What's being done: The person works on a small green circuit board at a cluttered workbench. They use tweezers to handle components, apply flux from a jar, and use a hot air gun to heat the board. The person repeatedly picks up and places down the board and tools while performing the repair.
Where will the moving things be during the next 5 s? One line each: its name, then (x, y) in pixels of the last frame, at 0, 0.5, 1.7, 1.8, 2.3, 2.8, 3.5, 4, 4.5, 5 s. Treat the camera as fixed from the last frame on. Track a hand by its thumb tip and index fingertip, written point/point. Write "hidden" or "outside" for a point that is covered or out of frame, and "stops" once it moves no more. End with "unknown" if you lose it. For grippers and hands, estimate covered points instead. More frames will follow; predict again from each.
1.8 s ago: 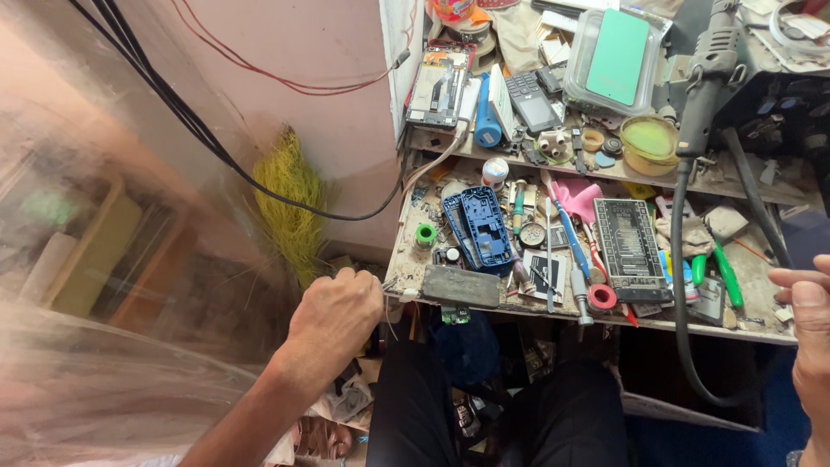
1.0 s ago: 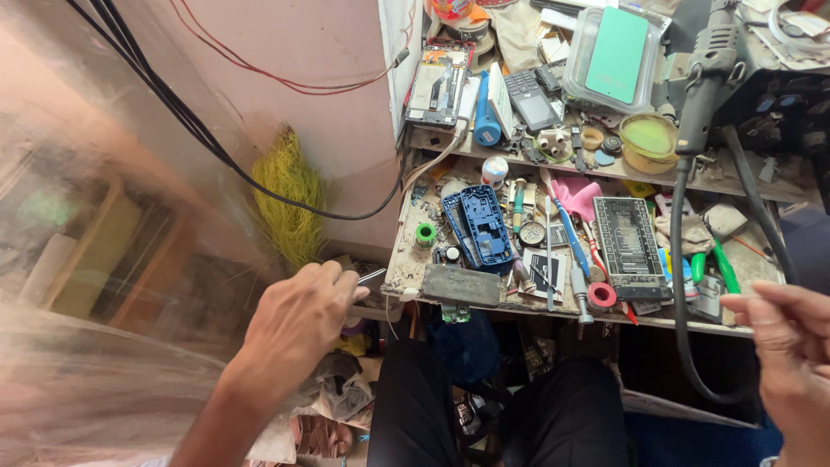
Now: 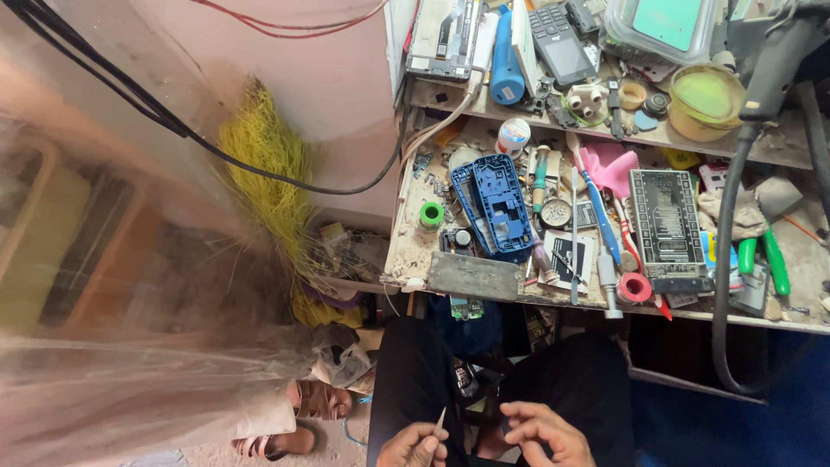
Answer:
metal tweezers: (438, 425) (437, 428) (582, 232) (587, 234) (606, 249) stops
grey rectangular block: (475, 276) (475, 276) (475, 276) (475, 276) (475, 276) (522, 243) (638, 228) (621, 219) (624, 227) (624, 227)
small green circuit board: (466, 305) (466, 305) (466, 305) (466, 305) (466, 305) (466, 305) (492, 273) (470, 264) stops
left hand: (435, 436)/(440, 433) (438, 431)/(445, 426) (411, 418)/(411, 403) (407, 414)/(407, 399) (406, 377)/(409, 358) (423, 322)/(455, 291) (474, 276)/(482, 259) (479, 329)/(486, 292) (446, 426)/(447, 412) (445, 407)/(444, 399)
right hand: (524, 436)/(515, 434) (493, 431)/(493, 418) (587, 268)/(613, 269) (586, 270)/(612, 266) (514, 309)/(519, 270) (536, 278)/(549, 234) (635, 244)/(676, 220) (611, 234)/(651, 210) (605, 244)/(635, 226) (644, 309)/(629, 324)

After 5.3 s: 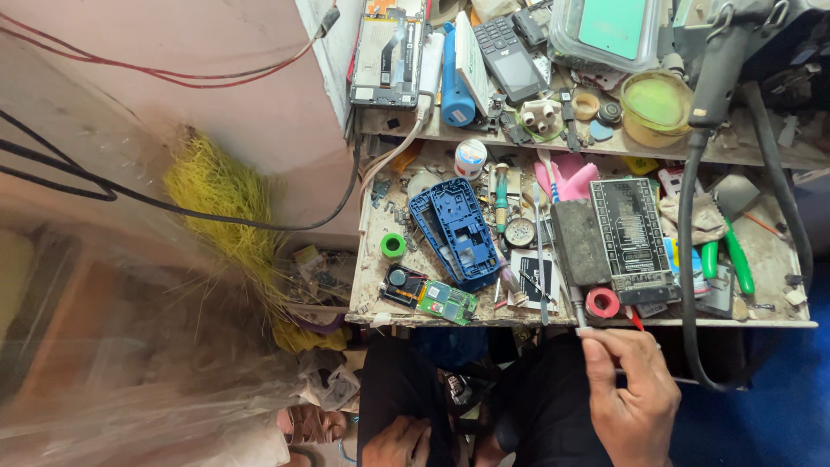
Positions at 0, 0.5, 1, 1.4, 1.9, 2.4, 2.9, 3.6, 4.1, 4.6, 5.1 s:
metal tweezers: (562, 269) (562, 269) (562, 269) (562, 269) (562, 269) (562, 269) (562, 269) (562, 269) (564, 274) (567, 269) (482, 377)
left hand: (426, 433)/(425, 422) (426, 430)/(424, 421) (426, 432)/(424, 423) (425, 431)/(423, 423) (426, 431)/(424, 422) (425, 430)/(423, 419) (422, 435)/(420, 424) (419, 438)/(420, 425) (420, 435)/(421, 422) (419, 433)/(421, 420) (464, 412)/(469, 400)
right hand: (585, 341)/(590, 335) (563, 319)/(583, 315) (511, 385)/(520, 384) (496, 405)/(505, 401) (504, 399)/(513, 398) (522, 415)/(532, 416) (603, 334)/(609, 329) (556, 311)/(577, 311) (556, 308)/(575, 311) (584, 307)/(592, 314) (513, 420)/(523, 431)

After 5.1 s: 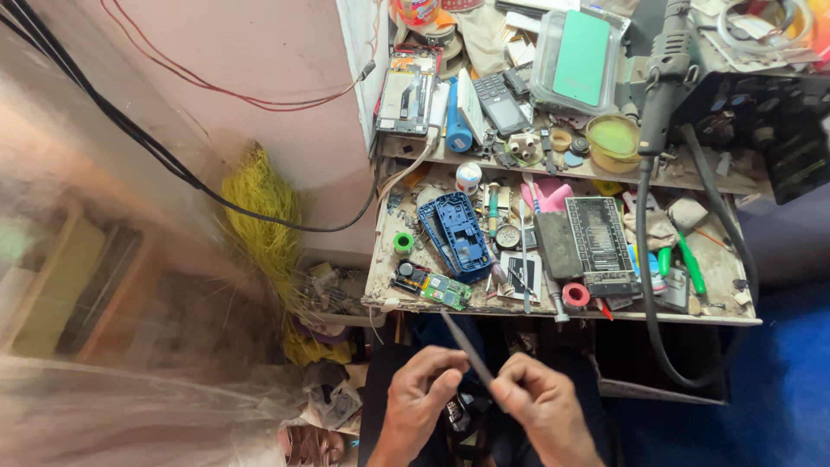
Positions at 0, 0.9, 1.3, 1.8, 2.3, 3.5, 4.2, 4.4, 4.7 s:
metal tweezers: (472, 353) (541, 350) (589, 316) (627, 284) (625, 287) (615, 295) (618, 295) (617, 295) (609, 292)
blue plastic phone housing: (459, 233) (459, 233) (459, 233) (455, 214) (440, 206) stops
left hand: (456, 377)/(460, 370) (529, 354)/(533, 351) (523, 312)/(510, 284) (457, 265)/(461, 250) (404, 314)/(399, 303) (373, 292)/(368, 288) (370, 292)/(367, 286) (365, 294)/(363, 287) (368, 291)/(367, 276)
right hand: (498, 387)/(506, 397) (544, 359)/(543, 336) (600, 326)/(590, 309) (635, 287)/(624, 271) (618, 288)/(610, 285) (603, 292)/(596, 293) (607, 294)/(599, 292) (607, 293)/(600, 293) (593, 284)/(589, 282)

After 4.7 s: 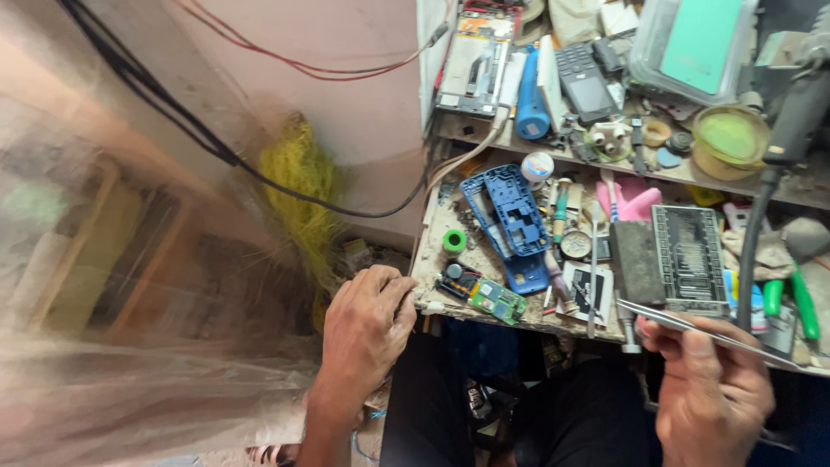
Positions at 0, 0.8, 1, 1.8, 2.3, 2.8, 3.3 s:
metal tweezers: (707, 335) (636, 253) (628, 256) (597, 348) (567, 353) (550, 363) (565, 367)
small green circuit board: (481, 293) (481, 293) (481, 293) (505, 301) stops
left hand: (415, 297)/(415, 281) (584, 261)/(592, 195) (580, 258)/(591, 190) (486, 306)/(500, 279) (493, 318)/(504, 283) stops
right hand: (694, 329)/(687, 324) (611, 250)/(618, 239) (603, 253)/(611, 241) (581, 348)/(586, 331) (553, 349)/(561, 338) (547, 370)/(543, 352) (571, 380)/(565, 355)

